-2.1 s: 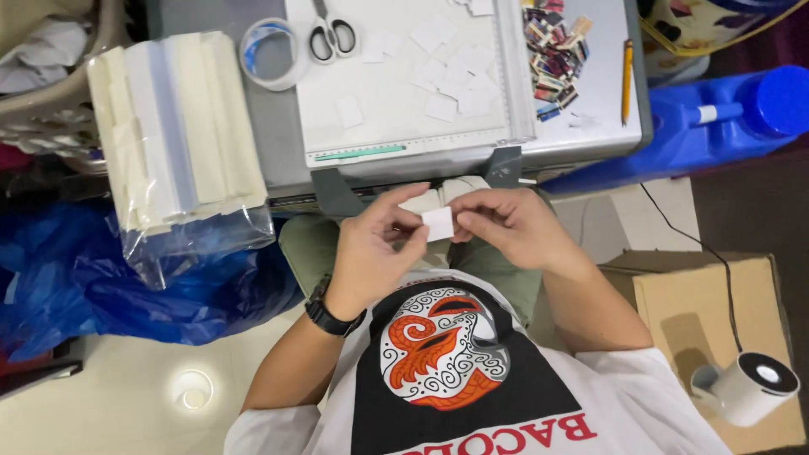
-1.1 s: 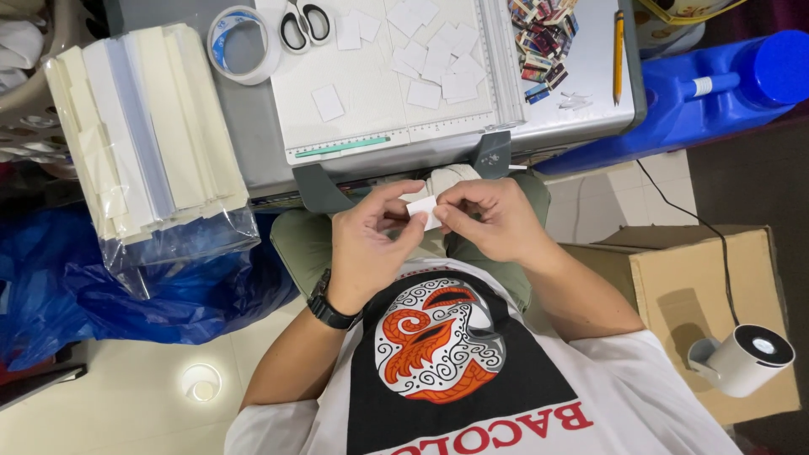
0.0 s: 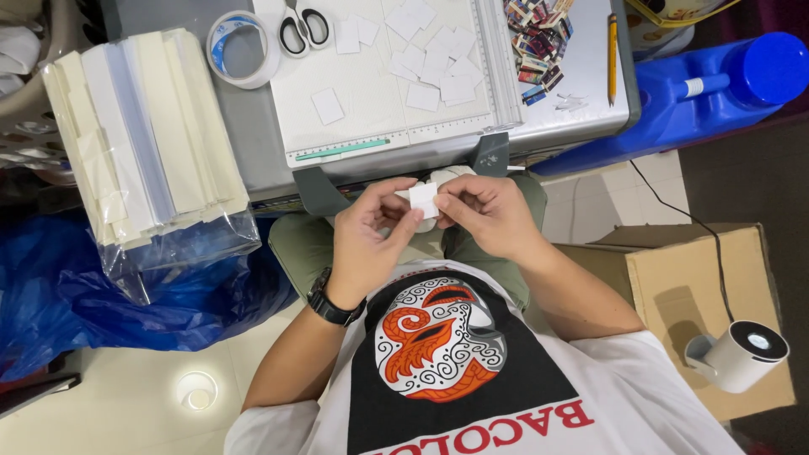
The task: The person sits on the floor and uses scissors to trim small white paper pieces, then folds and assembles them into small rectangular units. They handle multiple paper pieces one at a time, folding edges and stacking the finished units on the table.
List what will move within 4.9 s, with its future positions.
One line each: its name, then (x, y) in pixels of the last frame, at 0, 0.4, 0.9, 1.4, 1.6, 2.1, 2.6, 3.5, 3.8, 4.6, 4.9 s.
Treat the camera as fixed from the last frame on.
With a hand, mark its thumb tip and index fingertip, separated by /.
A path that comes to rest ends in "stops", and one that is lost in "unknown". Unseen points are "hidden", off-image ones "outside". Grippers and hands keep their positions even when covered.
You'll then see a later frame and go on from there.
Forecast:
folded white paper unit: (423, 200) (425, 201) (428, 197) (426, 200) (424, 196) (414, 201) (424, 214) (446, 223) (449, 230) stops
left hand: (416, 212)/(412, 179) (422, 212)/(415, 184) (422, 206)/(417, 195) (417, 205)/(415, 202) (417, 207)/(410, 196) (403, 212)/(400, 195) (424, 234)/(413, 197) (438, 230)/(444, 221) (444, 232)/(454, 224) (445, 233)/(444, 229) (450, 234)/(451, 230)
right hand: (439, 199)/(435, 204) (429, 209)/(429, 173) (435, 199)/(432, 174) (432, 200)/(429, 177) (435, 196)/(429, 172) (415, 220)/(415, 192) (429, 228)/(425, 214) (451, 223)/(442, 211) (456, 231)/(457, 220) stops

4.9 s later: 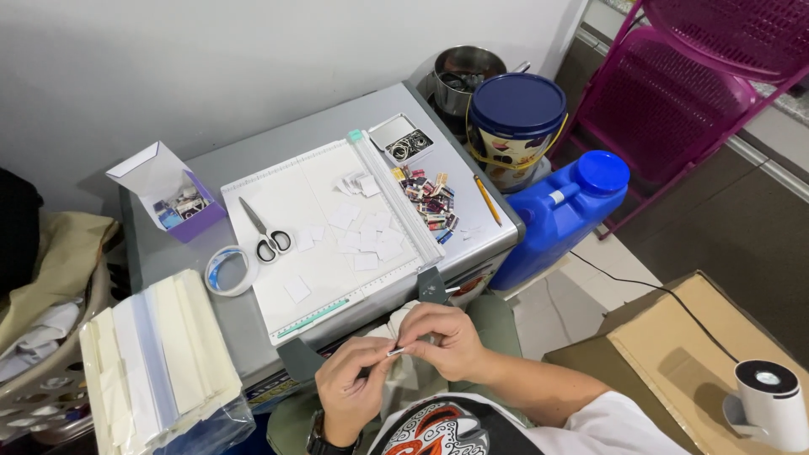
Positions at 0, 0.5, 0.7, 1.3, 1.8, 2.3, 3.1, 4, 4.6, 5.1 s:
folded white paper unit: (396, 351) (397, 350) (396, 348) (394, 342) (399, 339) (399, 345) (395, 352) (388, 342) (375, 201) (366, 188)
left hand: (396, 352)/(395, 348) (395, 351)/(395, 348) (394, 350)/(394, 344) (386, 345)/(388, 341) (395, 343)/(394, 342) (392, 340)/(395, 336) (398, 359)/(388, 348) (381, 339)/(382, 340) (370, 345)/(329, 311) (354, 345)/(321, 320)
right hand: (403, 346)/(400, 344) (405, 345)/(402, 344) (403, 345)/(401, 342) (401, 342)/(398, 337) (406, 338)/(404, 335) (408, 342)/(404, 340) (405, 349)/(404, 345) (392, 341)/(394, 337) (380, 203)/(377, 194) (380, 206)/(371, 185)

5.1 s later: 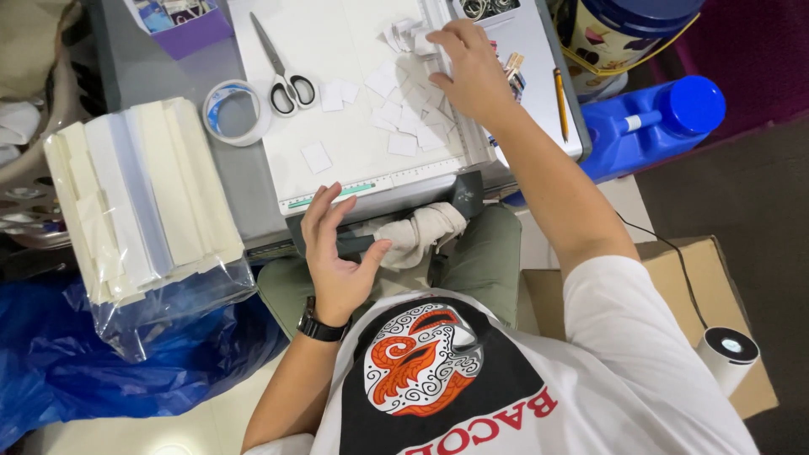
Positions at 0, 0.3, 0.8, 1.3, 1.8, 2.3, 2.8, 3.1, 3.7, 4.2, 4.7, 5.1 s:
small white paper piece: (431, 135) (431, 135) (431, 134) (430, 132) (430, 125) (401, 176) (404, 191) (404, 198) (403, 201) (412, 201) (413, 204) (413, 218)
left hand: (386, 238)/(353, 201) (383, 230)/(365, 204) (355, 210)/(347, 198) (368, 213)/(364, 200) (376, 214)/(376, 202) (394, 199)/(379, 182) (389, 198)/(389, 195) (396, 203)/(395, 190) (394, 208)/(395, 195) (399, 212)/(400, 197) (403, 216)/(403, 200) (403, 223)/(402, 204)
right hand: (432, 73)/(432, 39) (442, 101)/(439, 88) (426, 142)/(431, 124) (427, 140)/(432, 127) (428, 124)/(426, 118) (408, 175)/(405, 177) (408, 193)/(409, 174) (414, 201)/(402, 192) (422, 201)/(406, 199) (427, 200)/(408, 204) (430, 201)/(410, 209) (430, 206)/(413, 210)

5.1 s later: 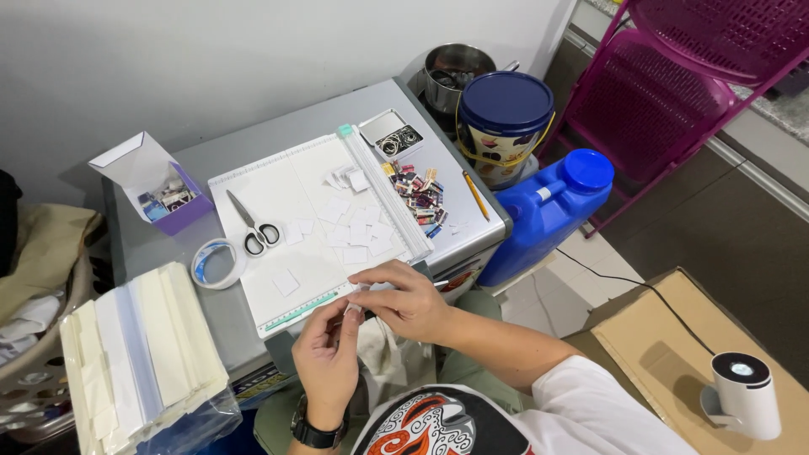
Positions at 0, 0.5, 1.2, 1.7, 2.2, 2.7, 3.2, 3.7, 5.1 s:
small white paper piece: (354, 305) (354, 302) (363, 325) (365, 325) (362, 352) (351, 341) (342, 317) (342, 320) (332, 263)
left hand: (352, 312)/(350, 298) (351, 317)/(354, 305) (355, 339)/(355, 322) (361, 339)/(359, 321) (359, 357)/(357, 347) (346, 342)/(346, 334) (341, 320)/(339, 311) (339, 323)/(336, 318) (323, 270)/(320, 263)
right hand: (370, 293)/(353, 298) (373, 303)/(353, 310) (375, 319)/(368, 311) (382, 310)/(370, 306) (380, 343)/(369, 341) (373, 333)/(364, 331) (372, 308)/(366, 309) (390, 310)/(386, 308) (393, 214)/(385, 207)

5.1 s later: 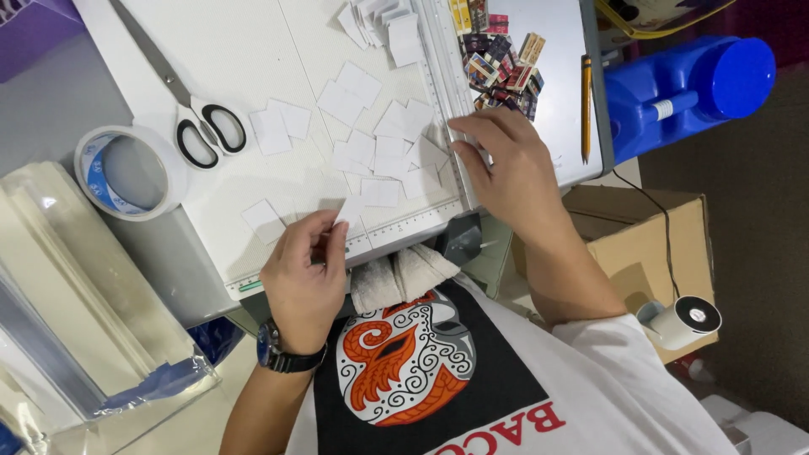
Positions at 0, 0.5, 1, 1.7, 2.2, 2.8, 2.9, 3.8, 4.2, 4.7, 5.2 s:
small white paper piece: (349, 211) (353, 198) (335, 228) (360, 239) (384, 249) (386, 262) (386, 266) (398, 302) (411, 326) (422, 392) (427, 401)
left hand: (334, 221)/(328, 211) (347, 214)/(335, 210) (341, 230)/(329, 222) (339, 239)/(336, 236) (375, 254)/(378, 234) (382, 269)/(377, 252) (384, 274)/(380, 254) (399, 311)/(392, 292) (411, 334)/(404, 317) (424, 391)/(423, 377) (415, 388)/(422, 369)
right hand: (459, 139)/(451, 125) (418, 116)/(402, 99) (404, 125)/(402, 108) (395, 128)/(395, 126) (394, 235)/(382, 234) (395, 254)/(385, 266) (395, 257)/(385, 272) (414, 293)/(404, 310) (422, 317)/(417, 334) (440, 384)/(431, 395) (474, 436)/(444, 421)

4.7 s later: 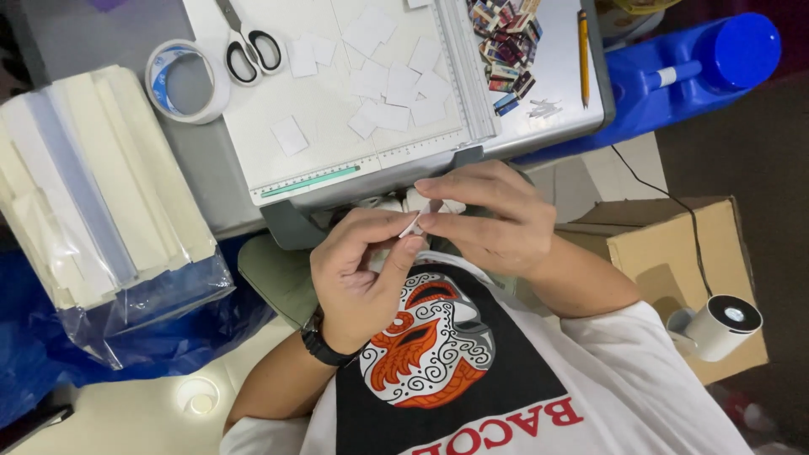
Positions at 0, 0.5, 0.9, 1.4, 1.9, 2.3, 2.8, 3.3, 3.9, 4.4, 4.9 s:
small white paper piece: (412, 225) (417, 244) (422, 232) (418, 223) (415, 218) (413, 219) (386, 195) (369, 197) (319, 215) (299, 231) (307, 230)
left hand: (415, 230)/(413, 214) (408, 246)/(416, 235) (412, 229)/(417, 218) (407, 222)/(406, 211) (403, 220)/(404, 206) (406, 221)/(405, 209) (371, 199)/(376, 198) (354, 197)/(359, 192) (305, 222)/(307, 214) (290, 242)/(291, 231) (297, 241)/(297, 230)
right hand: (428, 215)/(419, 221) (457, 256)/(431, 246) (449, 249)/(442, 237) (441, 245)/(440, 230) (436, 240)/(434, 230) (428, 219)/(432, 216) (535, 128)/(531, 129) (557, 96)/(555, 98) (455, 99)/(450, 93) (317, 134)/(326, 115) (311, 126)/(307, 123)

